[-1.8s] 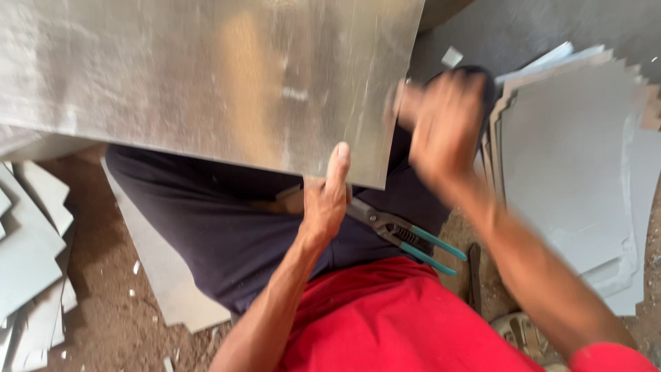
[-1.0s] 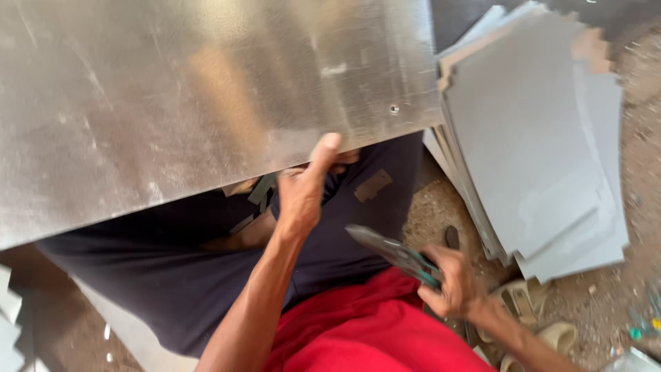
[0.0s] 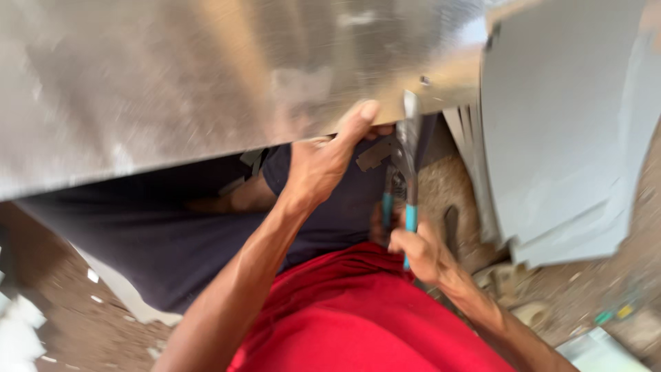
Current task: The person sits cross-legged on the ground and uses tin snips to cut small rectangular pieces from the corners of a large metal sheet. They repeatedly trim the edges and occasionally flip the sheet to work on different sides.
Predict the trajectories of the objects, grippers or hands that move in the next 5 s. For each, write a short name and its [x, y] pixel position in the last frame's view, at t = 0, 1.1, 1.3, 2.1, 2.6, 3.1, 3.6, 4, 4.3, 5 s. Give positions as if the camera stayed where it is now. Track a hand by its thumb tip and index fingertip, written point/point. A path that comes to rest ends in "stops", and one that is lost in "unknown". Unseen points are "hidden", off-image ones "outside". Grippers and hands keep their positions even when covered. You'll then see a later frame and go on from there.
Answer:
large shiny metal sheet: [227, 72] [81, 144] [89, 147] [89, 151] [107, 120] [21, 170] [10, 180] [75, 146] [130, 110] [201, 106]
tin snips with teal handles: [405, 170] [248, 200] [242, 211] [239, 194] [361, 191] [230, 178] [169, 179] [252, 163] [335, 190] [354, 162]
small rectangular metal strip: hidden hidden [136, 238] [147, 230] [159, 199] [22, 294] [16, 297] hidden hidden hidden
left hand: [374, 108]/[379, 103] [121, 248]/[137, 238] [130, 245]/[147, 241] [163, 249]/[173, 243] [185, 225]/[178, 204] [58, 280]/[65, 259] [31, 285]/[46, 256] [72, 209]/[98, 211] [270, 134]/[276, 132] [317, 124]/[323, 119]
right hand: [399, 241]/[387, 237] [285, 241]/[278, 226] [270, 240]/[268, 234] [283, 227]/[286, 220] [371, 228]/[365, 225] [277, 207]/[259, 199] [202, 194]/[206, 185] [297, 202]/[286, 200] [337, 254]/[315, 222] [342, 219]/[329, 205]

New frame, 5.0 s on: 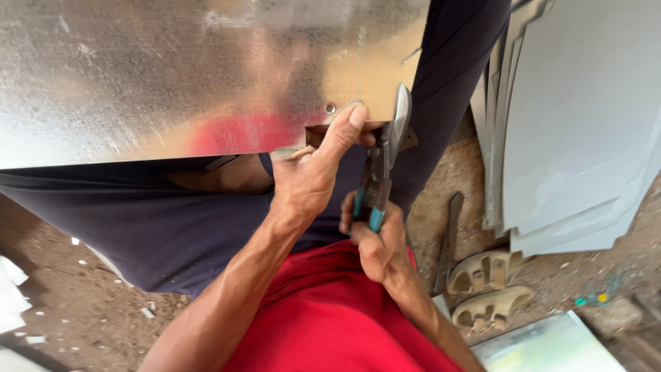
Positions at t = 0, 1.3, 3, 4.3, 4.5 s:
large shiny metal sheet: [217, 72] [156, 127] outside [218, 12] [226, 20]
tin snips with teal handles: [384, 160] [342, 203] [372, 238] stops
small brown metal template: [409, 139] [409, 139] hidden [481, 165] [507, 104]
left hand: [358, 116]/[364, 110] [245, 179]/[240, 169] unknown
right hand: [363, 224]/[348, 205] [382, 250]/[383, 243] [474, 179]/[473, 180] [471, 154]/[485, 140] [526, 129]/[545, 116]

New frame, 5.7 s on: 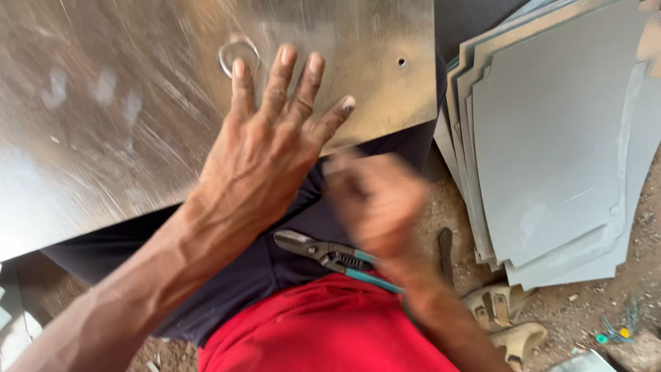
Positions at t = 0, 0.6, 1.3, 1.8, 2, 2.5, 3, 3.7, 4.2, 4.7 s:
large shiny metal sheet: [186, 98] [168, 121] [69, 218] [55, 233] [69, 215] [125, 142] [150, 132] [148, 137] [127, 119] [124, 107]
tin snips with teal handles: [333, 257] [334, 235] [206, 246] [160, 239] [227, 205] [318, 195] [314, 178] [293, 170] [344, 149] [391, 165]
left hand: [303, 143]/[347, 97] [293, 135]/[301, 121] [146, 284]/[153, 252] [116, 286]/[126, 257] [93, 267]/[112, 259] [248, 149]/[265, 139] [263, 145]/[268, 131] [273, 167]/[279, 155] [305, 140]/[293, 117] [310, 110]/[305, 85]
right hand: [362, 146]/[368, 139] [384, 243]/[386, 225] [304, 261]/[275, 229] [257, 238]/[254, 221] [318, 212]/[321, 205] [325, 274]/[303, 237] [315, 244]/[301, 231] [294, 220]/[289, 210] [364, 198]/[361, 188] [384, 219]/[375, 211]

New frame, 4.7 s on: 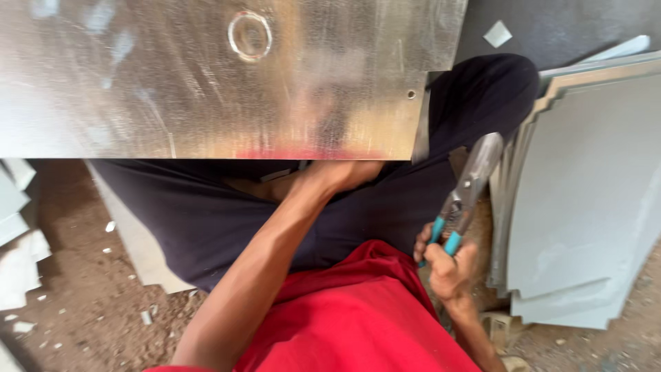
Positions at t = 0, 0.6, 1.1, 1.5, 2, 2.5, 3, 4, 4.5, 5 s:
large shiny metal sheet: [227, 77] [275, 51] [279, 61] [170, 132] [152, 134] [152, 137] [169, 134] [225, 100] [234, 109] [210, 111]
tin snips with teal handles: [462, 202] [421, 159] [424, 155] [415, 230] [312, 174] [290, 176] [370, 201] [397, 195] [366, 180] [381, 169]
left hand: [402, 130]/[403, 104] [423, 111]/[419, 99] [434, 106]/[431, 101] [225, 174]/[230, 180] [193, 202]/[173, 166] [202, 211]/[190, 179] [214, 211]/[211, 192] [135, 140]/[154, 137] [261, 138]/[281, 127] [256, 135]/[276, 120]
right hand: [432, 248]/[423, 237] [382, 218]/[370, 205] [381, 215]/[372, 215] [437, 275]/[417, 249] [357, 213]/[334, 188] [332, 211]/[329, 202] [396, 251]/[378, 229] [396, 255]/[377, 240] [397, 236]/[383, 216] [405, 220]/[397, 202]

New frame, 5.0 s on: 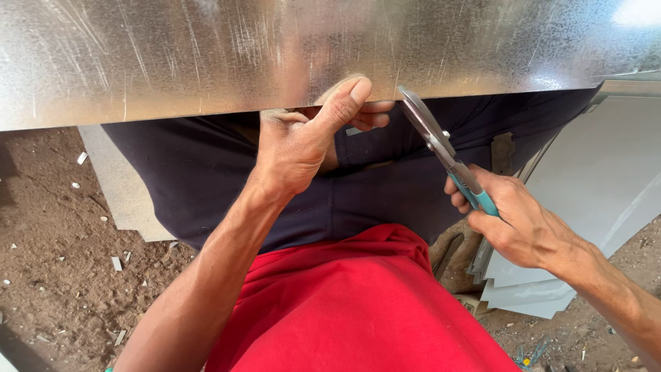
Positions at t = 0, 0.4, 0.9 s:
large shiny metal sheet: [299, 52] [286, 52] [245, 38]
tin snips with teal handles: [447, 157] [440, 149] [421, 149]
left hand: [356, 93]/[364, 80] [347, 94]/[353, 83] [429, 96]/[425, 78]
right hand: [468, 215]/[454, 195] [471, 201]/[466, 201] [375, 221]/[371, 213]

